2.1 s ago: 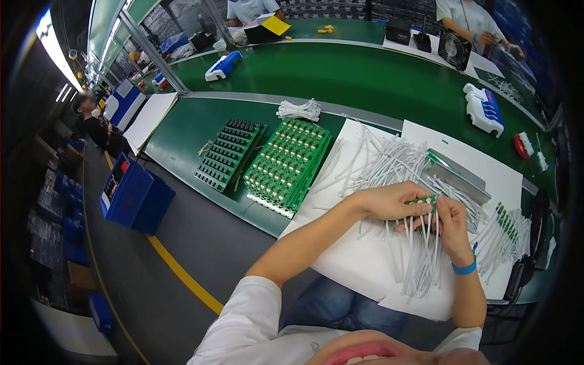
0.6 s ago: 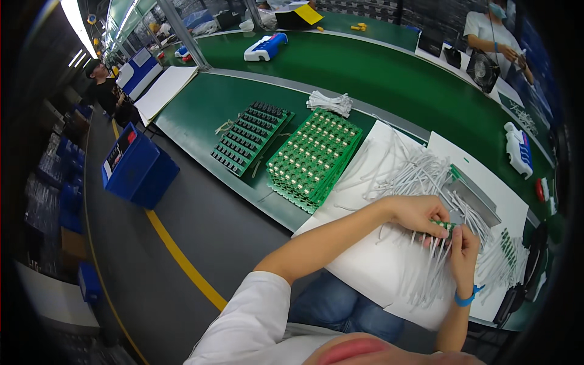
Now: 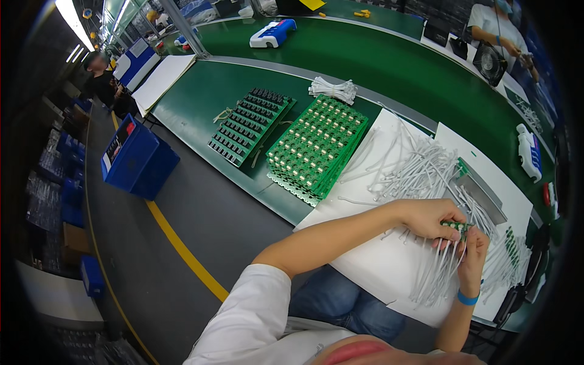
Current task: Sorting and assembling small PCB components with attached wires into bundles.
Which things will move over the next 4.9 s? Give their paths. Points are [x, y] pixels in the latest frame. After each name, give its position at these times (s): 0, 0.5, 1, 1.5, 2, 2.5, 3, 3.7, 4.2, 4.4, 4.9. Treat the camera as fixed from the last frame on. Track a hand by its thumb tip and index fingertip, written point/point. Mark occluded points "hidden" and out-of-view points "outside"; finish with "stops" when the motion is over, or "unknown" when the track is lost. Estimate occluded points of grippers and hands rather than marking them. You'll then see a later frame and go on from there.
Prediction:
green PCB strip with white wires: [454, 226] [451, 226] [448, 209] [447, 220] [437, 179] [449, 199] [443, 211] [444, 203] [453, 219] [449, 208] [449, 208]
left hand: [458, 240]/[455, 244] [449, 240]/[446, 242] [455, 224]/[452, 225] [453, 234]/[449, 236] [450, 169]/[446, 178] [456, 208]/[455, 207] [445, 221]/[439, 223] [443, 214]/[452, 204] [449, 226]/[448, 228] [451, 212]/[448, 217] [448, 211]/[447, 211]
right hand: [474, 226]/[462, 246] [463, 228]/[462, 244] [463, 214]/[461, 230] [465, 220]/[453, 238] [465, 222]/[462, 239] [471, 213]/[466, 226] [455, 211]/[443, 226] [466, 222]/[462, 235] [463, 223]/[447, 234] [465, 222]/[455, 232] [465, 219]/[460, 230]

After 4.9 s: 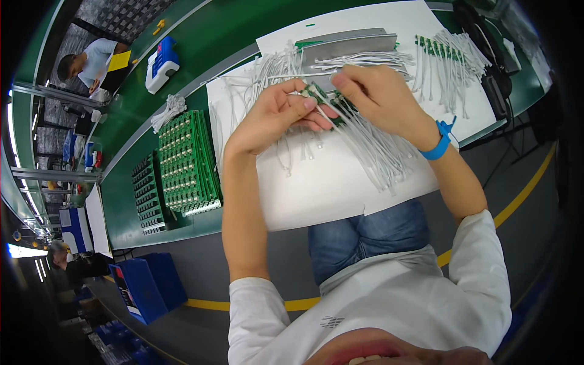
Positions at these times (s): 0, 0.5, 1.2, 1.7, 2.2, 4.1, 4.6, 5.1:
green PCB strip with white wires: [313, 93] [318, 94] [332, 102] hidden hidden hidden hidden hidden
left hand: [312, 96]/[317, 96] [326, 100]/[331, 107] [337, 111]/[324, 122] [235, 298]/[218, 308] [197, 361]/outside [362, 200]/[381, 202] stops
right hand: [334, 84]/[349, 95] [323, 86]/[331, 108] [356, 84]/[375, 93] [401, 84]/[405, 97] [406, 79]/[412, 94] unknown

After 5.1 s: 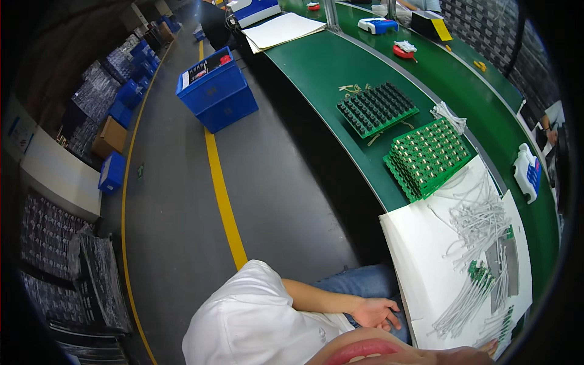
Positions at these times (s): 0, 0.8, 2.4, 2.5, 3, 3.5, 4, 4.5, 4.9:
green PCB strip with white wires: [505, 326] [505, 326] [505, 326] [505, 326] [505, 326] [505, 326] [508, 322] hidden [518, 261]
left hand: [400, 310]/[398, 328] [400, 310]/[398, 327] [404, 313]/[403, 328] [405, 313]/[403, 328] [401, 319]/[394, 337] [388, 306]/[382, 323] [395, 308]/[390, 328] [403, 313]/[397, 331] [426, 294]/[426, 313]

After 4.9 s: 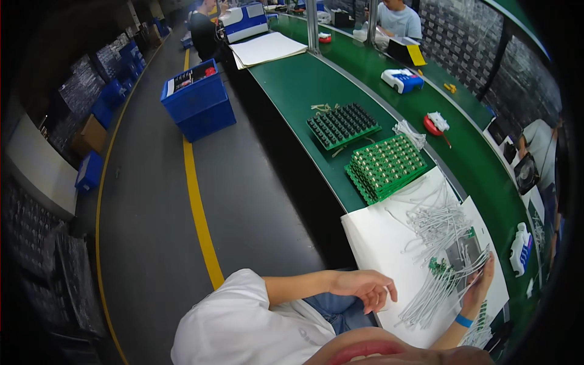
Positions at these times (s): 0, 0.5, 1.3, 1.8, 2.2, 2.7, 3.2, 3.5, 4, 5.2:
green PCB strip with white wires: [484, 259] [475, 264] [468, 265] [471, 260] [471, 259] [465, 259] [467, 256] [462, 260] [461, 263] [457, 262]
left hand: [388, 284]/[391, 303] [349, 278]/[362, 287] [385, 287]/[377, 301] [422, 280]/[428, 269] [418, 302]/[429, 274] [468, 244]/[463, 242] [463, 258]/[460, 256] [462, 266]/[457, 268] [461, 268]/[455, 270] [455, 277]/[450, 277]
right hand: [486, 267]/[485, 254] [480, 268]/[477, 258] [474, 275]/[476, 264] [478, 269]/[473, 262] [477, 266]/[472, 261] [472, 268]/[469, 257] [472, 268]/[461, 273] [466, 267]/[451, 277] [468, 268]/[450, 281] [464, 270]/[447, 282]

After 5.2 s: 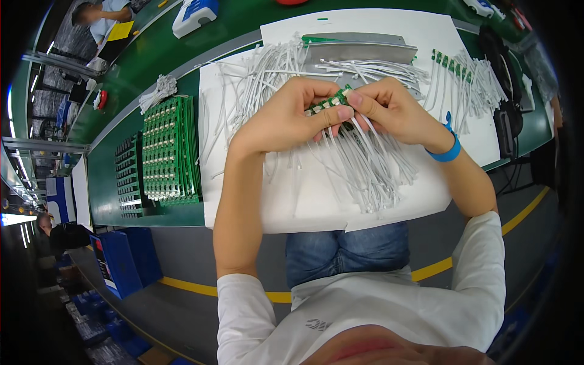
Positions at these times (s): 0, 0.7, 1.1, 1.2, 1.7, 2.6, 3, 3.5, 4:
green PCB strip with white wires: [328, 102] [316, 106] [314, 121] [314, 120] [336, 109] [341, 100] [271, 143] [323, 110] [329, 100]
left hand: [354, 115]/[352, 117] [342, 116]/[331, 124] [339, 131]/[328, 128] [333, 136]/[330, 118] [343, 127]/[339, 75] [349, 114]/[353, 117] [284, 162]/[299, 158] [333, 125]/[335, 123] [341, 114]/[347, 122]
right hand: [349, 96]/[355, 128] [358, 85]/[381, 119] [355, 93]/[383, 108] [361, 77]/[385, 96] [356, 105]/[364, 117] [373, 78]/[372, 99] [344, 92]/[360, 100] [338, 110]/[350, 118] [352, 89]/[356, 121]

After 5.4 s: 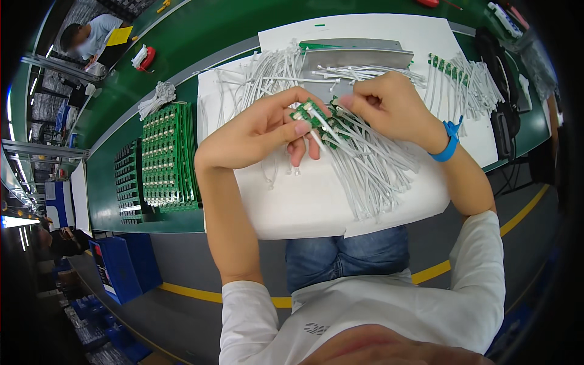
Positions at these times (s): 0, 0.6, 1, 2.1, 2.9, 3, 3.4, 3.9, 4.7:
green PCB strip with white wires: [308, 113] [332, 105] [336, 103] [339, 112] hidden hidden hidden hidden hidden
green PCB strip with white wires: [448, 68] [448, 68] [448, 68] [448, 68] [447, 66] [448, 58] hidden [331, 77] [323, 102]
left hand: [312, 123]/[321, 120] [341, 122]/[342, 131] [343, 120]/[346, 131] [339, 124]/[325, 128] [318, 88]/[301, 97] [308, 78]/[294, 87] [256, 40]/[299, 45] [316, 74]/[324, 64] [340, 107]/[344, 110]
right hand: [343, 100]/[370, 110] [341, 105]/[350, 121] [347, 96]/[339, 122] [353, 101]/[375, 108] [453, 74]/[456, 62] [458, 66]/[462, 57] unknown

